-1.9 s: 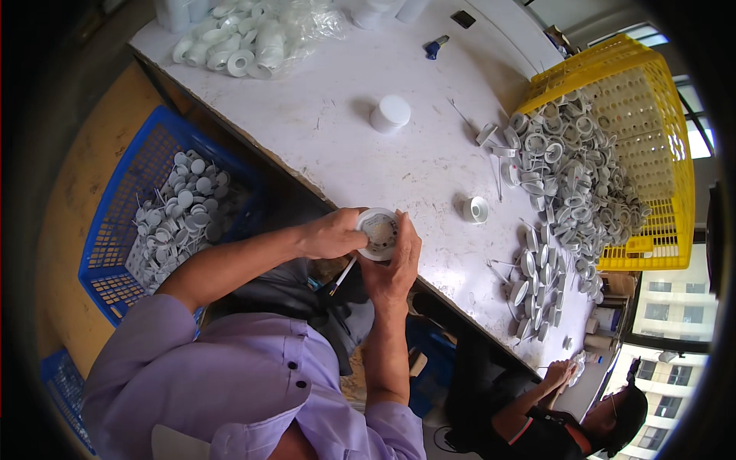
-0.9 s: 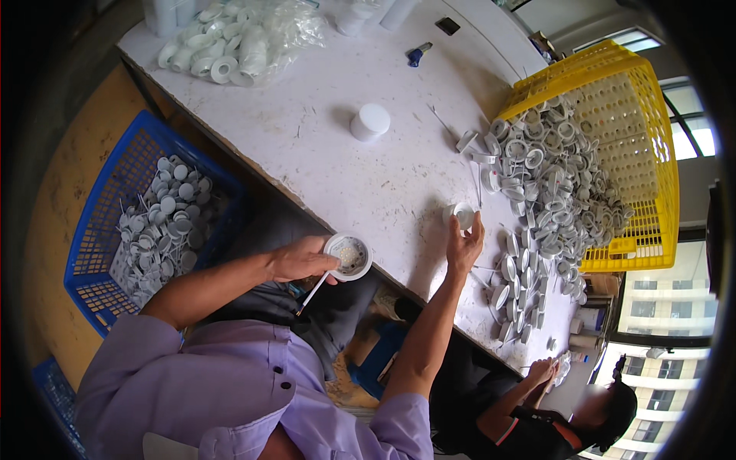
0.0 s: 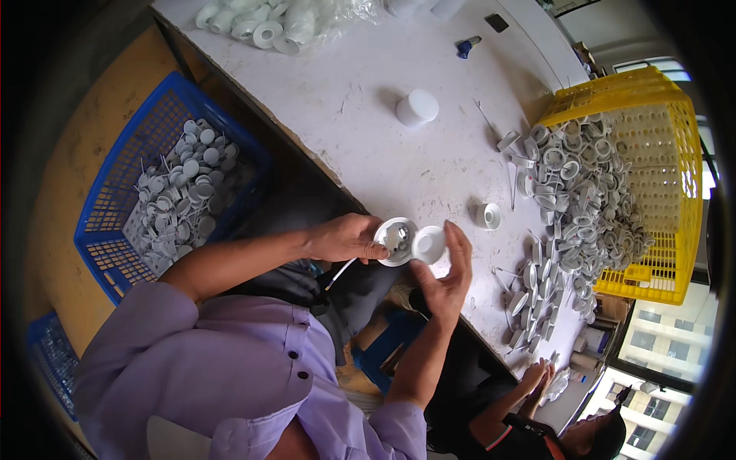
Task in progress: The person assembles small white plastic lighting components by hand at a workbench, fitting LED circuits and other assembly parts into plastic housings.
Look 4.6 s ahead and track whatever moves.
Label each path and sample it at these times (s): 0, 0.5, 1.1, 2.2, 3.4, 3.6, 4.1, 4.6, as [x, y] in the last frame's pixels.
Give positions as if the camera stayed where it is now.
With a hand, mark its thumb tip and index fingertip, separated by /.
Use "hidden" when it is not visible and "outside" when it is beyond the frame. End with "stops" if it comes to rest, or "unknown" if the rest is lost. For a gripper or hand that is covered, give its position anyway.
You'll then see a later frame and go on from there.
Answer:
white LED housing with wire: [396, 242] [391, 247] [385, 248] [384, 247] [386, 246] [391, 251] [493, 261] [529, 251]
white plastic reflector cone: [429, 244] [389, 247] [386, 248] [387, 248] [389, 246] [395, 252] [497, 261] [531, 250]
left hand: [390, 253]/[393, 243] [387, 254]/[389, 247] [375, 247]/[381, 241] [376, 244]/[385, 235] [374, 241]/[383, 240] [381, 244]/[398, 236] [391, 262]/[396, 253] [378, 276]/[385, 270]
right hand: [413, 261]/[447, 226] [407, 255]/[422, 232] [397, 247]/[400, 238] [396, 248]/[399, 239] [389, 263]/[423, 238] [370, 273]/[415, 233] [478, 270]/[510, 253] [517, 252]/[536, 243]

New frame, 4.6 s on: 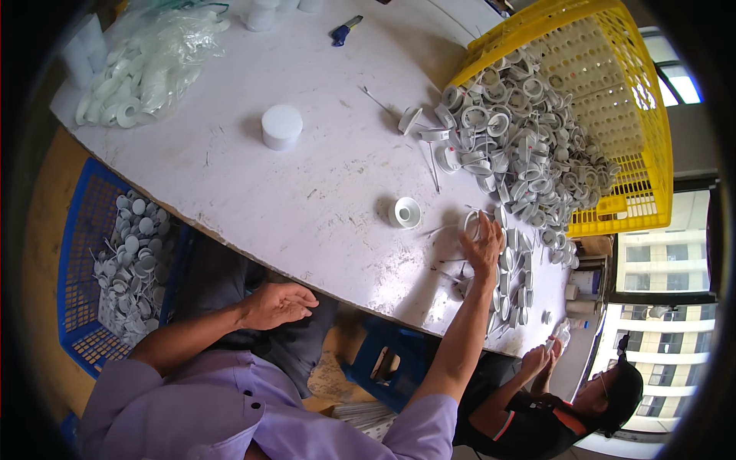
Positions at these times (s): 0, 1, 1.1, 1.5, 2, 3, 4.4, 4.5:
white LED housing with wire: [475, 227] [448, 277] [412, 292] [361, 295] [347, 300] [339, 300] [331, 296] [331, 295]
white plastic reflector cone: [476, 227] [451, 277] [413, 290] [361, 292] [349, 298] [340, 297] [332, 293] [332, 292]
left hand: [302, 312]/[311, 302] [409, 292]/[407, 254] [412, 288]/[409, 257] [357, 280]/[370, 263] [343, 287]/[357, 268] [326, 295]/[348, 262] [326, 285]/[344, 263] [326, 284]/[343, 263]
right hand: [461, 233]/[482, 215] [433, 293]/[462, 245] [402, 307]/[428, 257] [374, 301]/[392, 270] [362, 295]/[366, 282] [354, 291]/[358, 280] [354, 293]/[366, 275] [355, 297]/[375, 274]

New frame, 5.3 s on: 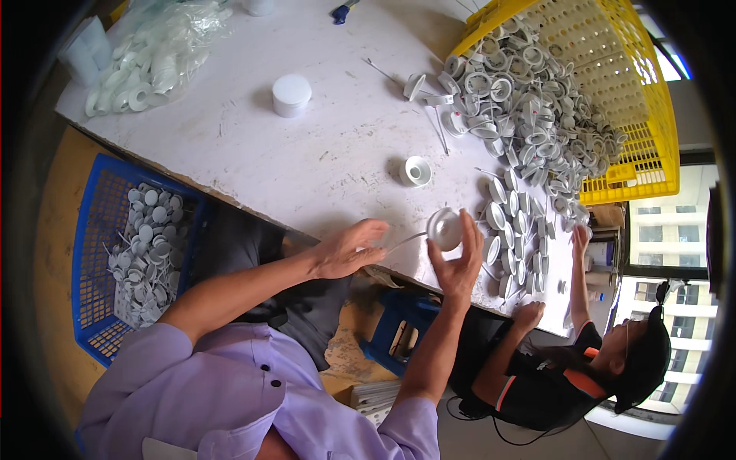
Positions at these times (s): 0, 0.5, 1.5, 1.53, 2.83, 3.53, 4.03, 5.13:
white LED housing with wire: [445, 229] [480, 200] stops
white plastic reflector cone: [447, 229] [481, 200] stops
white LED housing with wire: hidden hidden hidden hidden [327, 265] [314, 269] [317, 273] [326, 244]
left hand: [381, 253]/[385, 231] [362, 271]/[371, 263] [341, 271]/[351, 264] [341, 271]/[351, 264] [315, 269]/[330, 247] [303, 271]/[309, 259] [307, 270]/[311, 260] [310, 251]/[311, 246]
right hand: [432, 242]/[464, 210] [469, 205]/[488, 189] [512, 140]/[514, 134] [517, 141]/[519, 134] [324, 295]/[336, 234] [329, 293]/[309, 247] [327, 299]/[313, 251] [331, 247]/[332, 245]

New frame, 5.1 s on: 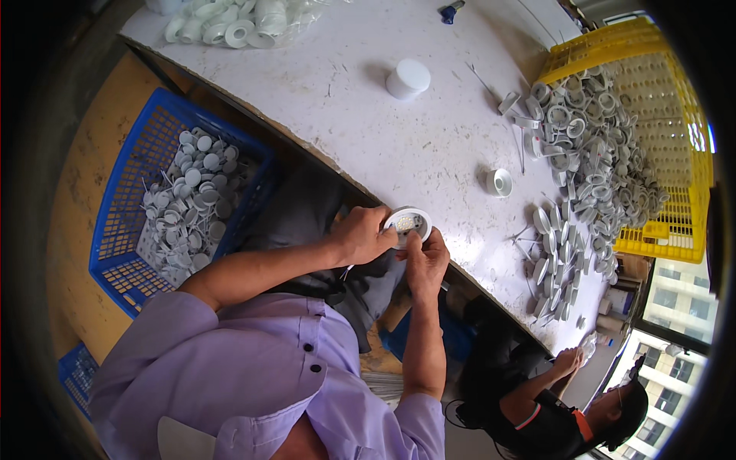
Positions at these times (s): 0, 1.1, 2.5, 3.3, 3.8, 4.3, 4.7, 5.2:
white LED housing with wire: [407, 228] [401, 226] [408, 228] [401, 229] [404, 231] [404, 234] [418, 238] [529, 272]
white plastic reflector cone: [500, 182] [509, 189] [407, 228] [401, 229] [404, 231] [404, 234] [419, 238] [530, 272]
left hand: [393, 231]/[392, 226] [393, 238]/[394, 234] [393, 229]/[396, 223] [388, 234]/[396, 217] [391, 237]/[403, 218] [391, 243]/[407, 225] [404, 248]/[420, 230] [403, 254]/[410, 246]
right hand: [412, 232]/[410, 230] [498, 192]/[522, 183] [416, 229]/[422, 220] [410, 228]/[414, 222] [415, 233]/[417, 228] [415, 233]/[419, 234] [395, 256]/[441, 220] [520, 273]/[537, 275]

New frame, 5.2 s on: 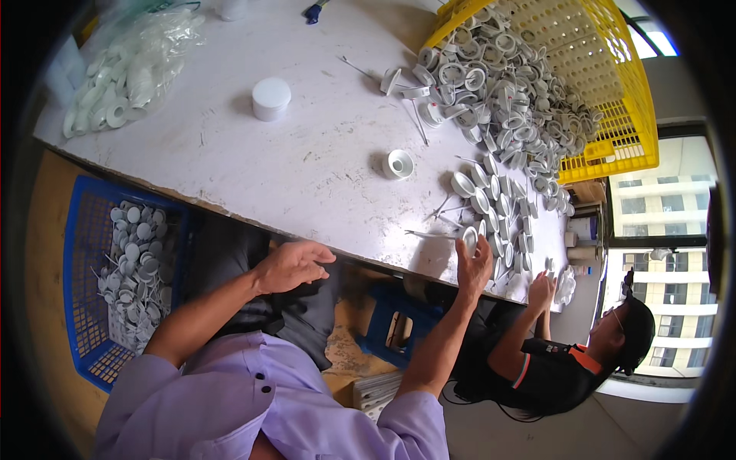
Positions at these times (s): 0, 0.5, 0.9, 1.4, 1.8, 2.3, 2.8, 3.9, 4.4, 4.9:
white LED housing with wire: [468, 240] [484, 259] stops
white plastic reflector cone: [469, 240] [485, 259] stops
white LED housing with wire: [415, 92] [415, 92] [415, 92] [421, 95] [409, 111] [317, 227] [308, 252] [306, 249] [307, 248] [301, 243]
left hand: [321, 269]/[328, 258] [322, 279]/[331, 271] [316, 282]/[326, 274] [306, 277]/[316, 266] [344, 186]/[357, 181] [322, 255]/[334, 229] [313, 252]/[325, 241] [307, 250]/[322, 241] [308, 256]/[316, 246] [305, 251]/[311, 246]
right hand: [460, 244]/[480, 240] [475, 255]/[491, 263] [480, 261]/[498, 268] [429, 129]/[432, 130] [413, 171]/[416, 169] [313, 267]/[314, 269] [313, 264]/[348, 220] [308, 260]/[343, 218] [398, 170]/[427, 158] [403, 176]/[425, 158]

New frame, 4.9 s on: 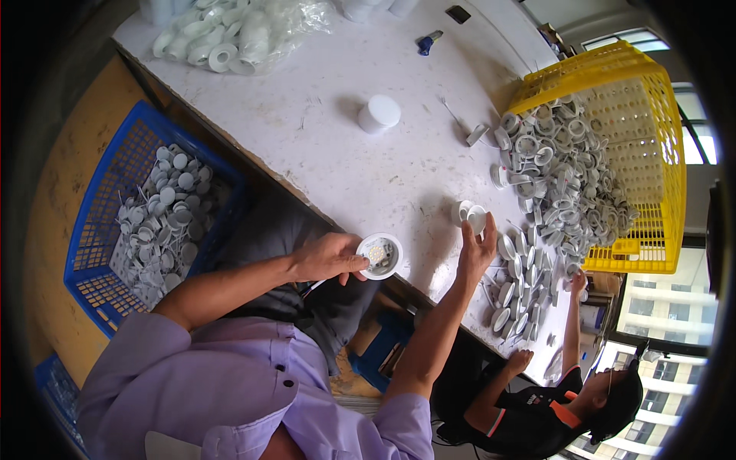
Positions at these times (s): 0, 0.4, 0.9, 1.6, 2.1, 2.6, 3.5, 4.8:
white plastic reflector cone: [477, 219] [388, 256] [380, 261] stops
right hand: [465, 224]/[487, 215] [373, 277]/[403, 238] [390, 264]/[400, 248] [391, 261]/[396, 259] [389, 260]/[392, 262] [391, 262]/[396, 262] [395, 268]/[399, 263] [388, 266]/[388, 263]

